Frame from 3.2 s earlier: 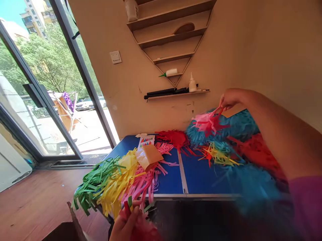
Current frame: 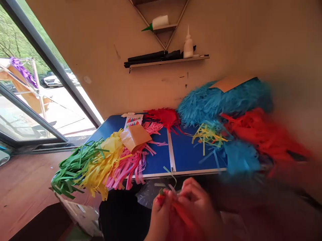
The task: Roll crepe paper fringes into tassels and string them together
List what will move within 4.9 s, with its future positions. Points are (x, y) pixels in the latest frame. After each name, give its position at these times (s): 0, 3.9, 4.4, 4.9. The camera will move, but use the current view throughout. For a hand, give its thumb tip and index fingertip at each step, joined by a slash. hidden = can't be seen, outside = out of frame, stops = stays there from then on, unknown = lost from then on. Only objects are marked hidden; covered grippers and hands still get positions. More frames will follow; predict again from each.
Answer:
multicolored bunch of paper tassels: (170, 216) (166, 223) (185, 217) (176, 215)
light green paper tassel: hidden (208, 142) (211, 133) (215, 124)
left hand: (171, 192)/(174, 200) outside/(199, 217) (183, 207)/(181, 210) (169, 202)/(172, 201)

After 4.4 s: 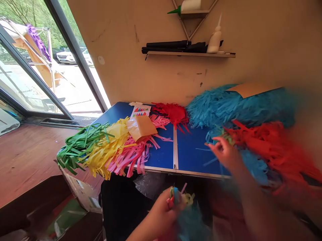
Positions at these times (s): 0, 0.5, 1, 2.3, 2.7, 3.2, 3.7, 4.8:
multicolored bunch of paper tassels: (185, 214) (176, 210) (165, 219) (167, 226) (182, 207) (180, 205) (173, 212) (173, 209)
light green paper tassel: (226, 137) (227, 128) hidden (183, 232) (194, 213) hidden hidden hidden
orange-red paper tassel: hidden hidden hidden (229, 137) (229, 137) (228, 135) (197, 208) hidden
left hand: (183, 205)/(181, 207) (170, 197)/(173, 196) (164, 191)/(162, 194) (177, 203)/(172, 193) (183, 201)/(178, 194) (175, 193)/(171, 196) (178, 207)/(172, 204) (166, 192)/(162, 199)
right hand: (203, 156)/(202, 149) (241, 116)/(242, 120) unknown

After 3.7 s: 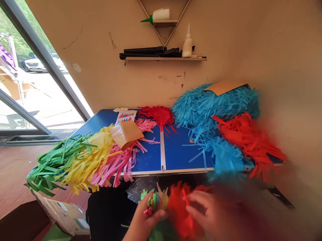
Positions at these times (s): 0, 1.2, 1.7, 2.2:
multicolored bunch of paper tassels: (160, 218) (160, 214) (156, 221) (146, 216)
light blue paper tassel: (202, 134) (202, 134) (200, 132) (196, 112)
left hand: (165, 211)/(160, 209) (152, 197)/(150, 206) (152, 201)/(144, 211) (142, 204)/(134, 212)
right hand: (190, 212)/(185, 208) (199, 144)/(198, 143) (199, 139)/(199, 141) (212, 94)/(211, 93)

